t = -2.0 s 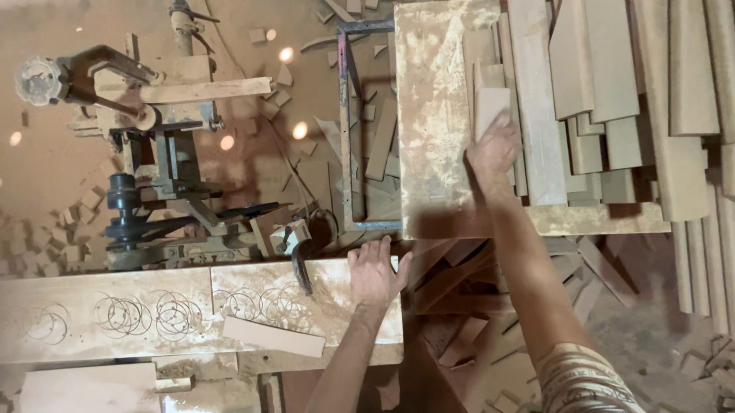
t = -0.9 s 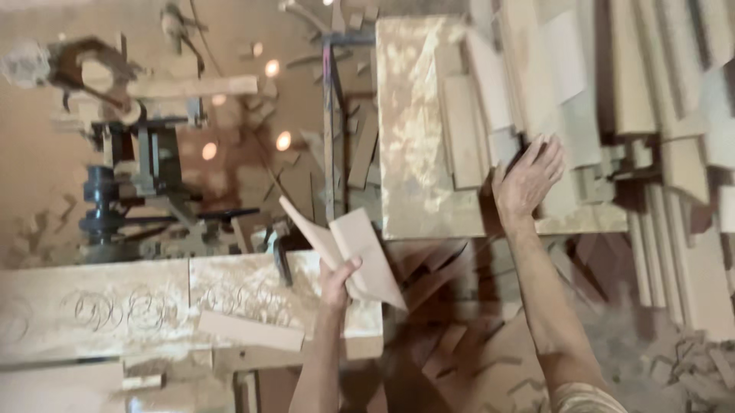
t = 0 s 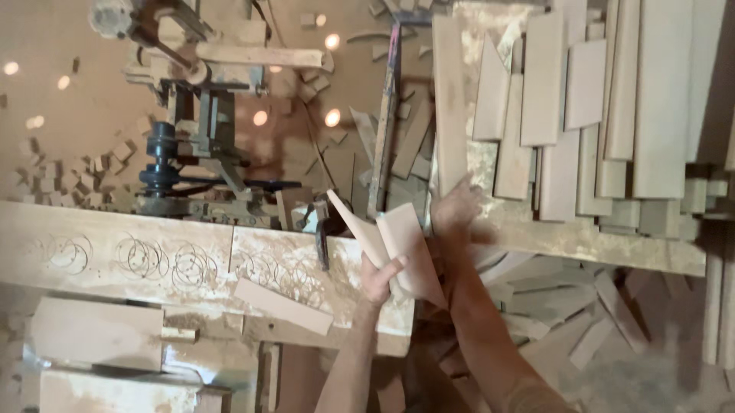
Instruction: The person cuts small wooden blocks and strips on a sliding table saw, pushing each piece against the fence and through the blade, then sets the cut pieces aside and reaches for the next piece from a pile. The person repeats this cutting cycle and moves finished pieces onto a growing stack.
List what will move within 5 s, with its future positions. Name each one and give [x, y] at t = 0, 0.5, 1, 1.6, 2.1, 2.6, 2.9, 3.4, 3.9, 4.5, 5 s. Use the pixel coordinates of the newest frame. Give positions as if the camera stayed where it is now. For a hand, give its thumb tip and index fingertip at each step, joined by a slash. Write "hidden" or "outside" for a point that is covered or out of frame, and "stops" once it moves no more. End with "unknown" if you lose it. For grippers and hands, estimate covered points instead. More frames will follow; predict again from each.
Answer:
curved wooden piece with thin tail: [365, 236] [363, 240] [362, 240] [365, 239] [373, 218] [381, 196] [327, 282] [245, 283] [251, 269] [247, 279] [239, 275]
short wooden board with slanted end: [411, 252] [411, 254] [410, 254] [413, 255] [421, 238] [420, 226] [371, 291] [290, 298] [294, 289] [291, 291] [282, 294]
rectangular wooden board: [541, 78] [541, 78] [531, 64] [524, 79] [483, 144] [444, 207] [421, 244] [316, 269] [302, 266] [310, 266] [310, 266]
wooden board with pointed tip: [490, 92] [492, 80] [503, 85] [496, 85] [474, 128] [449, 176] [433, 208] [317, 264] [295, 273] [333, 278] [346, 249]
long wooden plank: [450, 115] [446, 132] stops
left hand: [403, 259]/[399, 237] [402, 264]/[395, 232] [402, 264]/[394, 234] [404, 263]/[399, 238] [422, 246]/[417, 231] [422, 230]/[412, 206] [358, 295]/[343, 256] [285, 295]/[264, 281] [286, 276]/[256, 276] [290, 283]/[266, 279] [278, 283]/[241, 279]
right hand: [429, 183]/[476, 167] [482, 114]/[517, 90] [503, 105]/[542, 94] [483, 118]/[540, 95] unknown

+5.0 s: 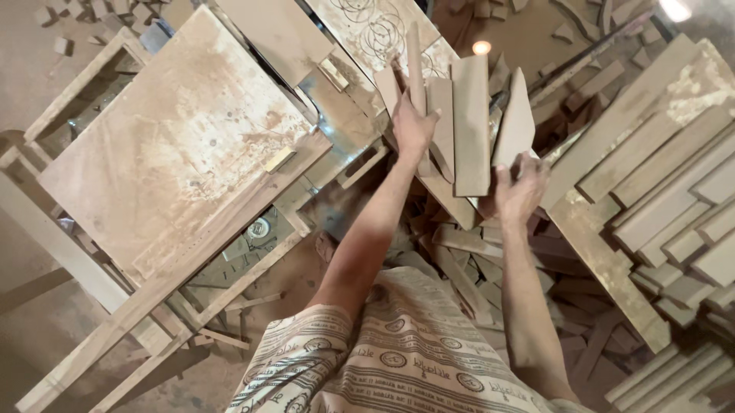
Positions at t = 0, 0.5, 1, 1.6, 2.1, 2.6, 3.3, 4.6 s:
curved wooden piece with thin tail: [416, 78] [403, 120] [362, 159] [265, 135] [296, 141] [297, 133] [300, 124] [248, 77]
wooden board with pointed tip: [514, 128] [502, 137] stops
sliding saw table with wooden fence: [178, 143] [178, 143] [178, 143] [178, 143] [178, 143] [178, 143] [173, 135] [137, 91]
left hand: [438, 110]/[409, 84] [407, 98]/[419, 96] [340, 169]/[288, 142] [229, 157]/[231, 145] [273, 155]/[272, 142] [285, 150]/[279, 122] [286, 140]/[282, 116] [236, 81]/[235, 61]
right hand: [497, 163]/[521, 149] [463, 156]/[479, 141] [427, 174]/[420, 159] [324, 120]/[316, 133] [317, 174]/[321, 192] [316, 177]/[318, 197] [308, 170]/[311, 191] [248, 101]/[263, 115]

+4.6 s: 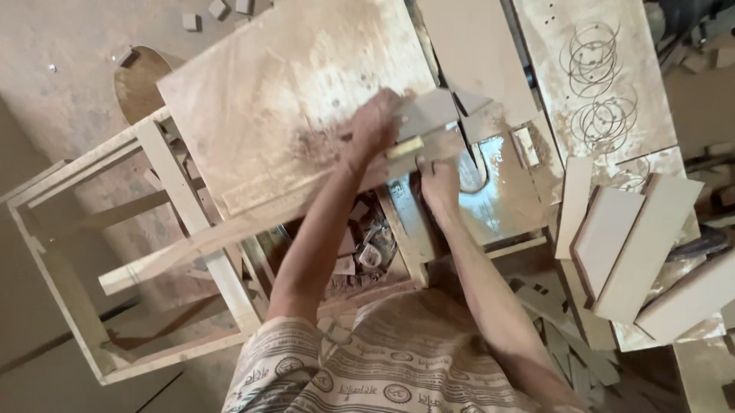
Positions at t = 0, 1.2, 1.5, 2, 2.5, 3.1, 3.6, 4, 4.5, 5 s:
curved wooden piece with thin tail: [423, 115] [452, 181] [450, 159] [443, 148] [424, 167] [436, 186] [478, 172] [483, 170] [479, 159] [446, 114]
sliding saw table with wooden fence: [301, 89] [318, 143] [313, 127] [311, 123] [319, 158] [320, 155] [320, 155] [320, 155] [318, 147] [298, 102]
left hand: [409, 115]/[415, 94] [435, 188]/[442, 160] [432, 164]/[438, 139] [427, 149]/[442, 129] [418, 176]/[430, 164] [410, 211]/[415, 189] [450, 196]/[451, 184] [456, 192]/[457, 183] [452, 177]/[452, 167] [435, 126]/[436, 120]
right hand: [417, 148]/[422, 160] [445, 222]/[442, 244] [441, 201]/[436, 223] [440, 192]/[440, 208] [454, 220]/[457, 241] [455, 221]/[454, 238] [451, 222]/[450, 243] [450, 219]/[448, 241] [446, 207]/[447, 230] [423, 154]/[425, 178]

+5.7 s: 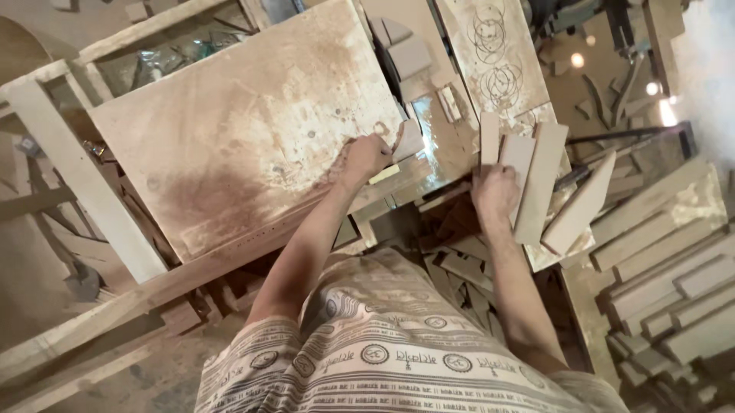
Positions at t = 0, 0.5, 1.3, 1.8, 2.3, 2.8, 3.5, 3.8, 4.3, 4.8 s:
narrow flat wooden strip: [489, 147] [480, 148] [455, 75] outside [502, 160] [521, 261] [475, 185] [420, 180] [257, 168] [259, 159]
curved wooden piece with thin tail: [404, 142] [397, 142] [348, 152] [338, 153] [412, 138] [676, 124] hidden hidden hidden hidden
short wooden board with slanted end: [516, 164] [516, 164] [516, 164] [516, 164] [516, 164] [516, 164] [516, 171] [509, 166] [495, 167] [369, 142]
small square wooden block: [410, 57] [410, 57] [410, 57] outside hidden hidden hidden hidden hidden hidden
left hand: [392, 159]/[393, 155] [367, 155]/[365, 157] [319, 171]/[317, 169] [311, 181]/[314, 176] [366, 153]/[366, 145] [677, 122]/[680, 95] [462, 192]/[459, 187] [394, 189]/[400, 185] [297, 161]/[289, 162] [341, 158]/[342, 135]
right hand: [473, 171]/[490, 169] [474, 173]/[495, 168] [492, 73]/[482, 73] outside [501, 187]/[497, 200] [515, 285]/[508, 281] [497, 213]/[514, 189] [484, 198]/[511, 178] [485, 198]/[497, 186] [382, 219]/[381, 217]

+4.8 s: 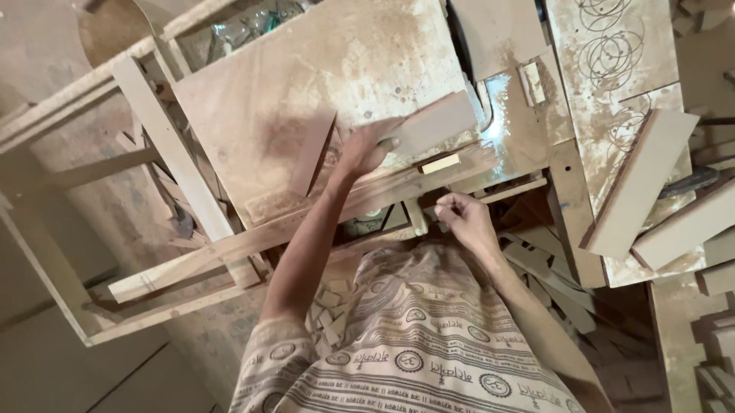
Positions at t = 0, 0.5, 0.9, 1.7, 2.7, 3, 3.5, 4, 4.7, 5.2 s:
short wooden board with slanted end: [431, 126] [450, 134] [451, 131] [439, 135] [448, 116] [448, 116] [447, 115] [427, 58] [444, 125] [484, 109]
sliding saw table with wooden fence: [325, 98] [325, 98] [325, 98] [325, 98] [325, 79] [324, 79] [321, 80] [303, 21] [324, 88] [319, 88]
left hand: [400, 140]/[404, 115] [432, 153]/[427, 120] [436, 155]/[433, 120] [423, 141]/[428, 119] [433, 129]/[427, 102] [433, 127]/[427, 102] [429, 125]/[426, 103] [412, 43]/[414, 42] [417, 142]/[405, 124] [454, 128]/[440, 114]
right hand: [438, 209]/[437, 205] [448, 192]/[444, 203] [449, 179]/[442, 199] [446, 179]/[441, 196] [439, 162]/[434, 180] [439, 162]/[434, 182] [439, 161]/[435, 180] [423, 100]/[421, 122] [446, 166]/[442, 187] [446, 165]/[441, 186]

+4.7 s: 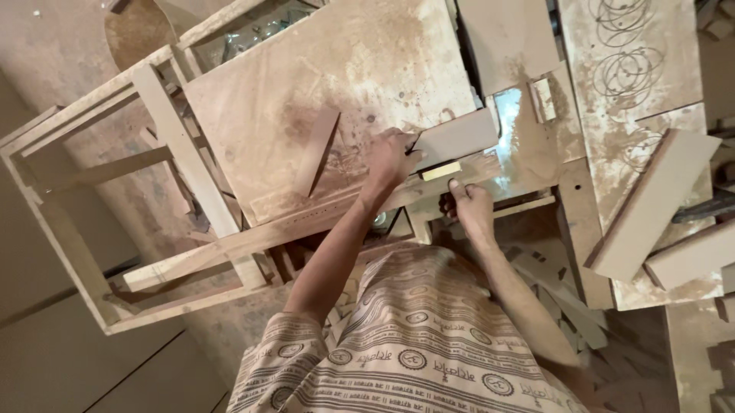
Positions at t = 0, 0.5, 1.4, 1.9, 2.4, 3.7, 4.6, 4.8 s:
short wooden board with slanted end: [450, 139] [492, 125] [451, 68] [472, 132] [525, 123] outside hidden hidden
sliding saw table with wooden fence: [333, 98] [328, 98] [305, 39] [331, 108] stops
left hand: [423, 154]/[412, 136] [461, 142]/[447, 127] [436, 79]/[434, 78] [442, 152]/[451, 143] [442, 153]/[454, 136] [322, 171]/[304, 158] [315, 169]/[313, 163] [312, 175]/[305, 161]
right hand: [452, 180]/[447, 200] [452, 178]/[446, 199] [431, 116]/[430, 139] [508, 153]/[519, 155] [536, 131]/[548, 107] outside unknown

